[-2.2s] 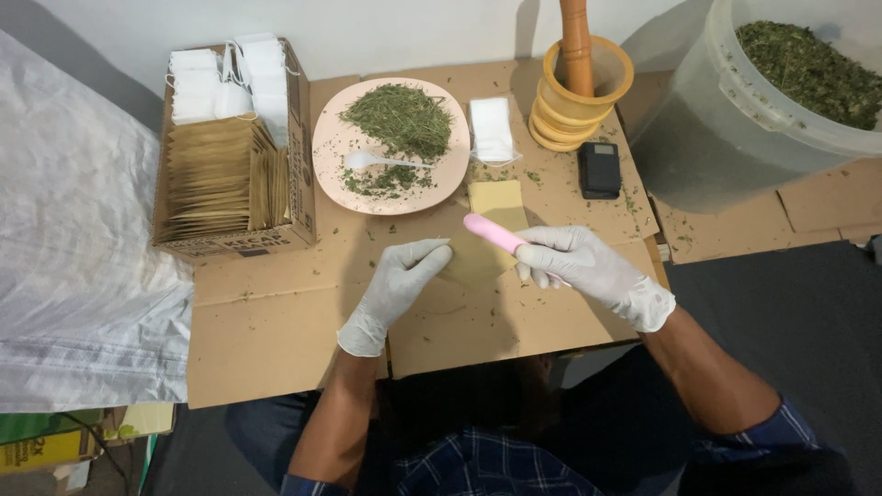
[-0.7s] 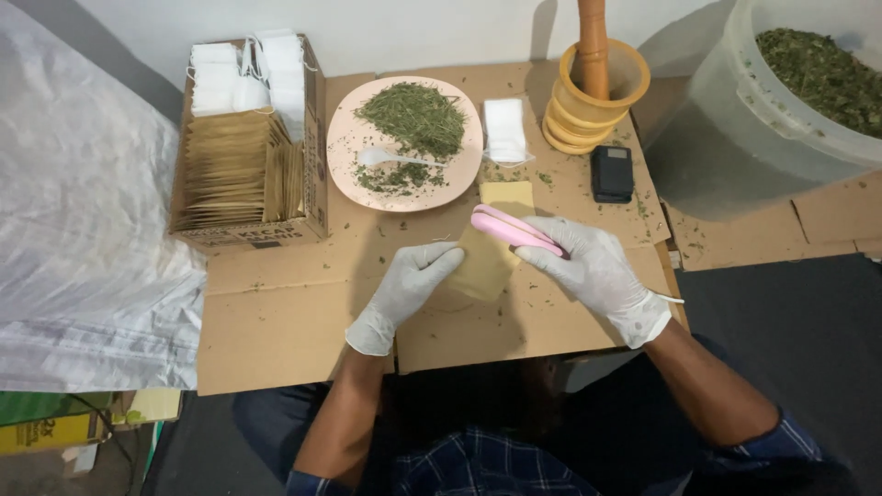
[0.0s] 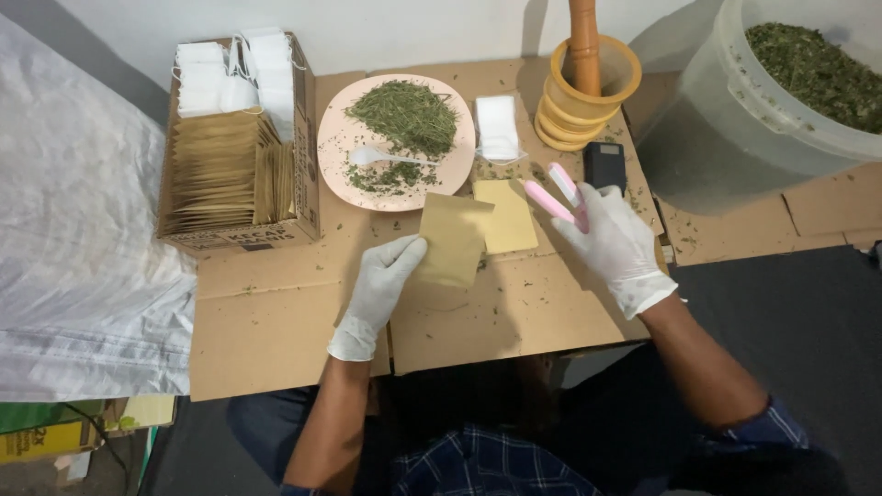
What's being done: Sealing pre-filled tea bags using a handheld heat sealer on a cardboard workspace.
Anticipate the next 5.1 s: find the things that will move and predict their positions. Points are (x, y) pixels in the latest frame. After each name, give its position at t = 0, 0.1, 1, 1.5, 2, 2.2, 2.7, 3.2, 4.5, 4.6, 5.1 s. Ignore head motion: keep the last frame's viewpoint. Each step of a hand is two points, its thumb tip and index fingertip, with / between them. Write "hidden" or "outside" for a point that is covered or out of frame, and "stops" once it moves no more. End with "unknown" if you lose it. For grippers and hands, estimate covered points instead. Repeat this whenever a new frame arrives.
pink handheld heat sealer: (564, 205) (565, 209) (556, 218) (575, 230) stops
brown paper pouch: (451, 241) (451, 241) (462, 218) (452, 195) (453, 196) (456, 202) (445, 214) (343, 162) (220, 117) stops
left hand: (425, 240)/(438, 233) (424, 241)/(437, 234) (438, 222)/(450, 212) (433, 206)/(439, 193) (415, 205)/(414, 188) (382, 188)/(380, 160) (371, 142)/(393, 133) (305, 152)/(302, 149) (179, 102)/(188, 108) stops
right hand: (554, 225)/(579, 190) (556, 229)/(580, 194) (530, 222)/(533, 197) (490, 206)/(491, 196) (484, 203)/(487, 200) (484, 207)/(489, 204) (450, 215)/(454, 204) (472, 206)/(471, 186) (518, 268)/(506, 261) stops

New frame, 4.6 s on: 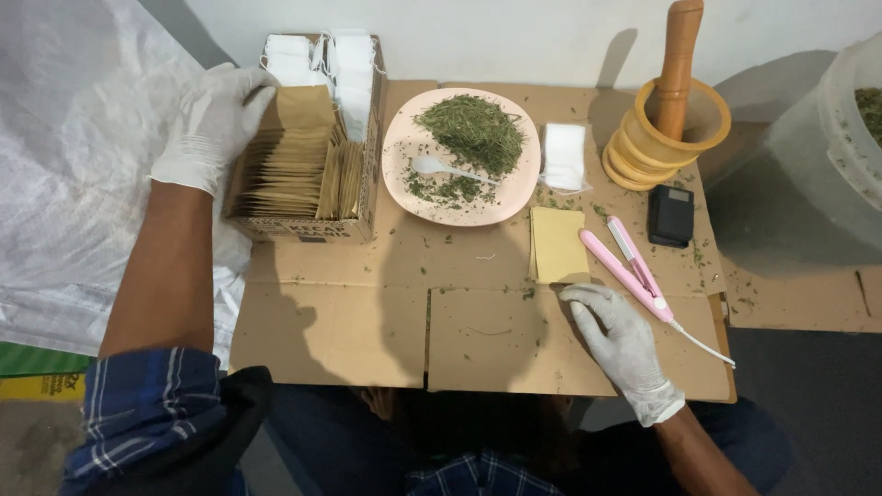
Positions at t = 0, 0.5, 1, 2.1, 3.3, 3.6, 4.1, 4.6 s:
left hand: (267, 92)/(273, 97) (269, 88)/(275, 93) (269, 89)/(278, 97) (309, 112)/(305, 75) (340, 128)/(313, 93) (326, 111)/(311, 85) (317, 89)/(335, 90) (332, 96)/(335, 112)

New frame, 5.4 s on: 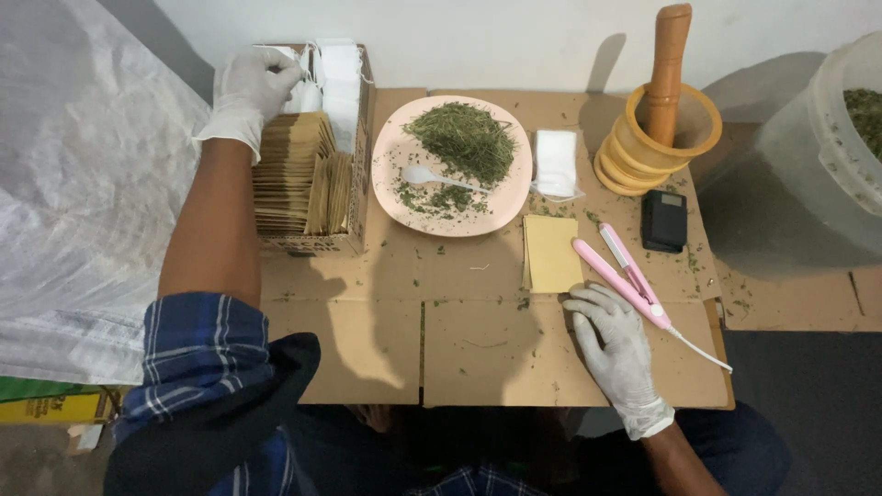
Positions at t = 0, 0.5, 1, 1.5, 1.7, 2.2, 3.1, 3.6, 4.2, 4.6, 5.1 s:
pink handheld heat sealer: (623, 278) (623, 278) (623, 278) (623, 278) (623, 278) (623, 278) (623, 278) (623, 278) (625, 270) (611, 267) (616, 301)
white tea bag with string: hidden (305, 82) (308, 75) (570, 252) (552, 268) (551, 339) (551, 315) (567, 300) (530, 267) (540, 279) (549, 279)
left hand: (293, 70)/(300, 81) (289, 47)/(300, 57) outside (570, 182)/(582, 184) (593, 211)/(601, 204) (541, 323)/(564, 277) (537, 301)/(549, 283) (531, 284)/(537, 287) (506, 251)/(516, 256) (520, 261)/(528, 271) (537, 266)/(539, 273)
right hand: (576, 315)/(566, 303) (576, 315)/(566, 304) (587, 307)/(576, 289) (545, 285)/(570, 214) (533, 286)/(544, 242) (542, 324)/(515, 278) (554, 300)/(551, 292) (574, 291)/(570, 289) (621, 290)/(639, 262) (604, 293)/(633, 267) (619, 324)/(618, 280)

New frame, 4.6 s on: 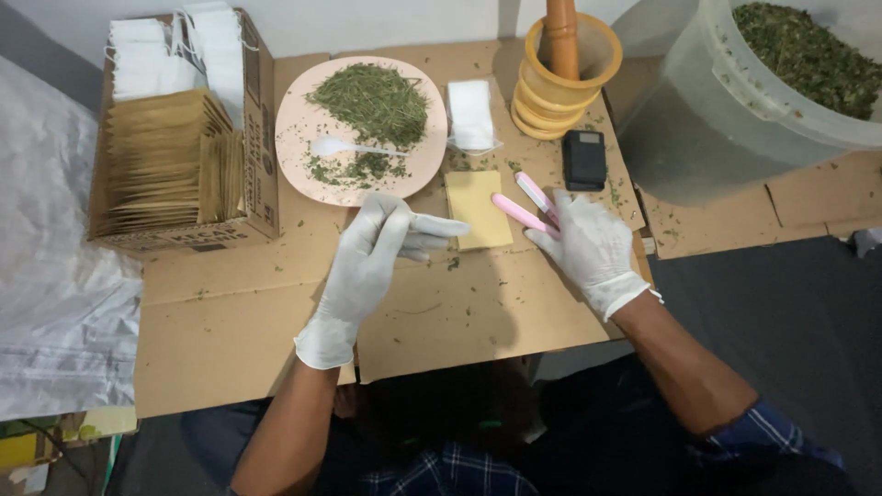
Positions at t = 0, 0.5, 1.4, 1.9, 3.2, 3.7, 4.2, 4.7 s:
pink handheld heat sealer: (537, 214) (530, 239) (506, 238) (503, 244) (543, 216) (535, 220) stops
white tea bag with string: (438, 227) (450, 227) (477, 237) (478, 243) (464, 215) (469, 217) (450, 223) (409, 229)
left hand: (413, 211)/(425, 221) (434, 215)/(441, 222) (451, 225)/(457, 236) (453, 228)/(456, 243) (452, 190)/(453, 203) (453, 197)/(452, 209) (433, 197)/(435, 211) (387, 206)/(394, 218)
right hand: (530, 239)/(556, 209) (531, 263)/(527, 219) (513, 267)/(499, 226) (511, 272)/(500, 234) (511, 214)/(507, 189) (497, 217)/(501, 210) (486, 207)/(484, 199) (450, 165)/(446, 161)

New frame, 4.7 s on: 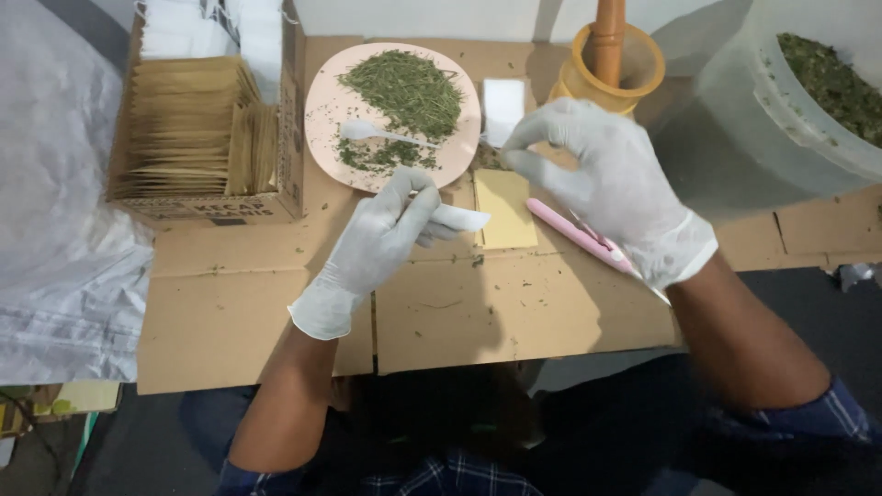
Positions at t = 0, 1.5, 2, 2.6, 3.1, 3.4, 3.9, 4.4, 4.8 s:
pink handheld heat sealer: (582, 236) (565, 215) (589, 208) (552, 235) (542, 239) (545, 240) (544, 246) (545, 242) (549, 249)
white tea bag with string: (459, 219) (427, 192) (452, 199) (512, 226) (516, 230) (521, 232) (507, 257) (504, 255) hidden
left hand: (441, 194)/(443, 207) (389, 162)/(394, 176) (414, 162)/(421, 174) (494, 206)/(501, 218) (498, 209)/(503, 228) (508, 216)/(512, 237) (510, 215)/(518, 231) (503, 208)/(507, 222) (497, 209)/(503, 226)
right hand: (513, 157)/(509, 153) (545, 239)/(578, 210) (568, 229)/(590, 205) (548, 265)/(549, 222) (532, 263)/(530, 225) (538, 262)/(531, 228) (541, 267)/(540, 240) stops

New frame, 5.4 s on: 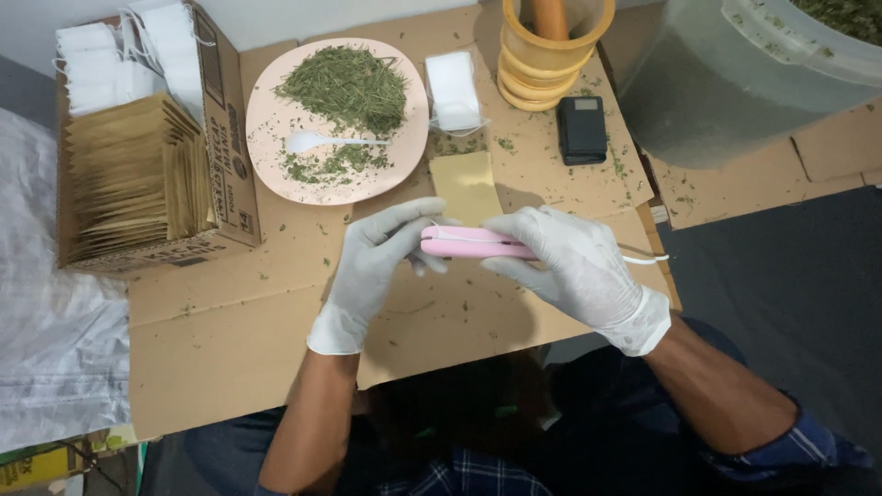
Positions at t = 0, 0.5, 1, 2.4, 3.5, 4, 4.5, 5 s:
pink handheld heat sealer: (477, 242) (479, 235) (477, 239) (476, 236) (485, 225) (484, 225) (489, 219) (490, 218)
left hand: (427, 223)/(445, 209) (438, 258)/(446, 214) (447, 256)/(447, 214) (450, 258)/(449, 210) (449, 250)/(439, 207) (467, 236)/(464, 219) (483, 231)/(480, 220) (478, 230)/(476, 222)
right hand: (494, 262)/(489, 234) (498, 255)/(490, 226) (495, 255)/(485, 226) (499, 252)/(487, 221) (493, 237)/(486, 205) stops

